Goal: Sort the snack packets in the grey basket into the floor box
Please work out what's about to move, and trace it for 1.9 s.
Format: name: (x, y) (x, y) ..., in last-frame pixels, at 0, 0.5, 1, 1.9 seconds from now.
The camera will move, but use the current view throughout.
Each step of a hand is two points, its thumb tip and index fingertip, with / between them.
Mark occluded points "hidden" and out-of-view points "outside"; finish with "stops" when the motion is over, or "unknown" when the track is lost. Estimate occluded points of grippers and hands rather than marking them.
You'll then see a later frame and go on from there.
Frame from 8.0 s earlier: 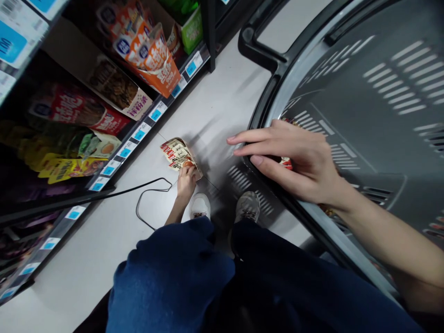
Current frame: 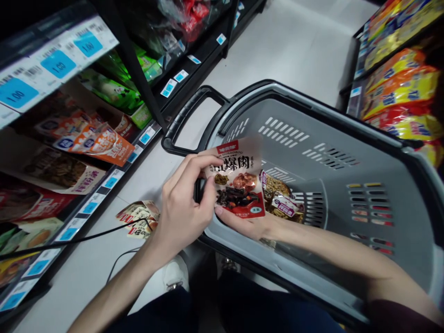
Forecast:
white and red meat snack packet: (237, 179) (239, 178) (219, 173) (207, 180)
left hand: (211, 180)/(222, 164) (210, 177)/(221, 166) (217, 179)/(223, 159) (225, 203)/(228, 187)

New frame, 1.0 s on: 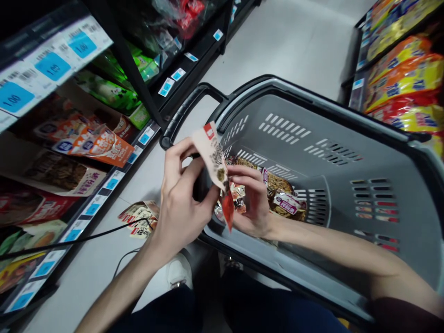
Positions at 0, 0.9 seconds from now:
white and red meat snack packet: (218, 172) (205, 179)
left hand: (215, 178)/(221, 157) (224, 202)/(227, 186)

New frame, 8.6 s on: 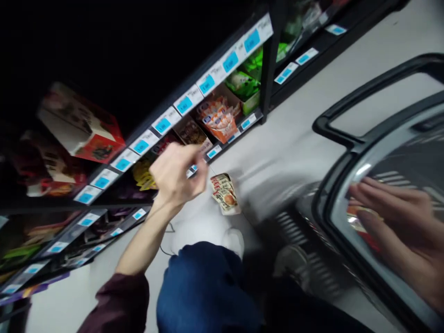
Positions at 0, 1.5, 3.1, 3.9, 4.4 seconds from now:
white and red meat snack packet: hidden (368, 208) (344, 203) (354, 181) (352, 176)
left hand: (193, 160)/(196, 152) (334, 192)/(367, 190) unknown
right hand: (353, 208)/(359, 184) (348, 204)/(343, 200) (343, 190)/(351, 192) (346, 164)/(333, 168) (370, 160)/(353, 150)

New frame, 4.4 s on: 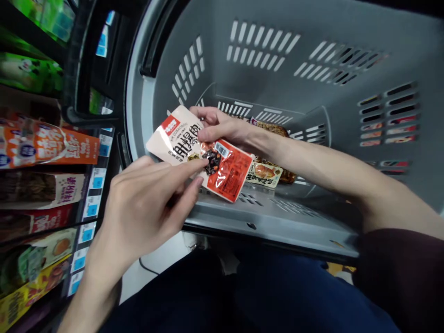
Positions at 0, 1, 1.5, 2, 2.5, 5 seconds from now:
white and red meat snack packet: (201, 154) (184, 134) (179, 112) (180, 114) (181, 116) (172, 124)
left hand: (195, 184)/(211, 165) (192, 178)/(203, 142) (195, 180)/(200, 178) (198, 181)/(203, 172) (199, 180)/(203, 173) (200, 181)/(204, 175)
right hand: (197, 136)/(190, 125) (201, 92)/(184, 141) (175, 118)/(166, 124) (177, 121)/(165, 131) (188, 97)/(168, 131) unknown

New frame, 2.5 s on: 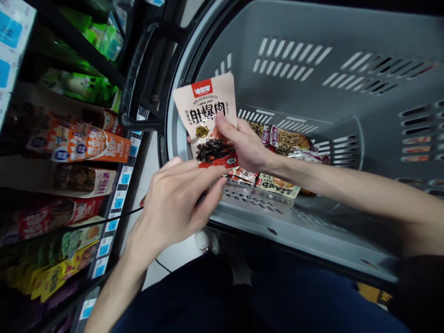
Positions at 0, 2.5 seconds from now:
white and red meat snack packet: (210, 123) (202, 130)

